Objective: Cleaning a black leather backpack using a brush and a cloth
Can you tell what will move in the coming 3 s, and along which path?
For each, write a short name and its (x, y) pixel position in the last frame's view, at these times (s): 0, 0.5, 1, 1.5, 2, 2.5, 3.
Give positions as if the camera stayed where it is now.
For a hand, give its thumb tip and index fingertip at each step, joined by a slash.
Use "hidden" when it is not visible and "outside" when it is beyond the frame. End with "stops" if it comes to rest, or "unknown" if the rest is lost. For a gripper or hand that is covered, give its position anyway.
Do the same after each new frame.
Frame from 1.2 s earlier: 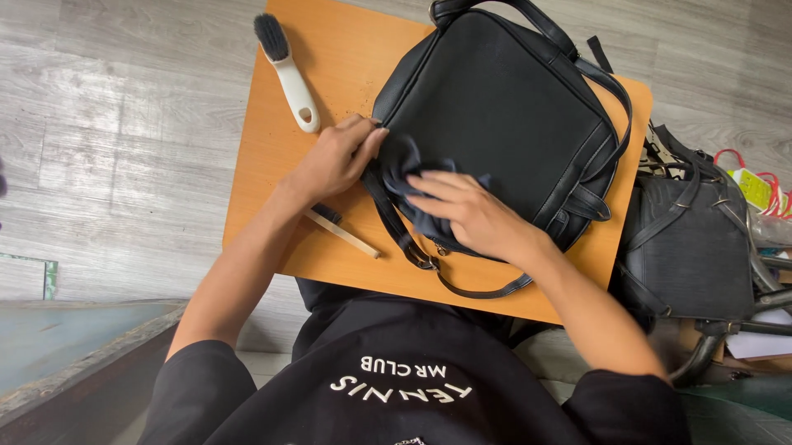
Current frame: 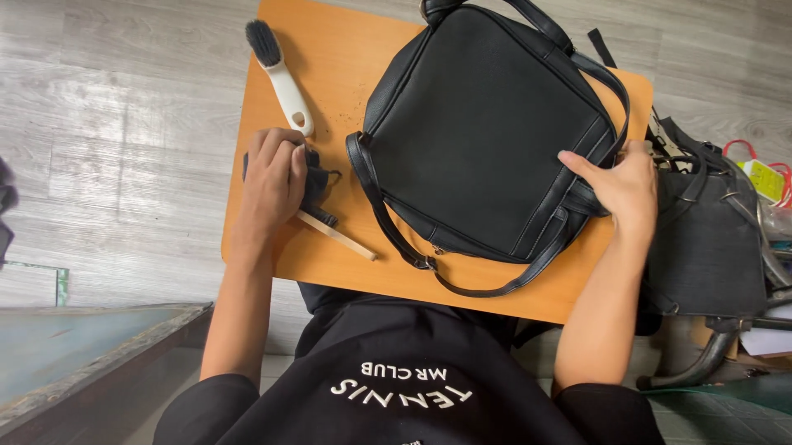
black leather backpack: (486, 133) (497, 134) (658, 86) (510, 115) (479, 120) stops
small wooden-handled brush: (335, 234) (335, 234) (335, 234) (335, 234) (335, 234) (332, 241) (424, 260)
left hand: (298, 147)/(300, 157) (305, 153)/(300, 166) (302, 154)/(300, 165) (303, 154)/(304, 166) (296, 168)/(289, 181) (371, 239)/(350, 243) (435, 334)/(423, 306)
right hand: (564, 157)/(607, 157) (581, 144)/(604, 115) (717, 153)/outside (537, 216)/(535, 226) (462, 222)/(459, 230) (435, 251)/(435, 247) (440, 261)/(424, 244)

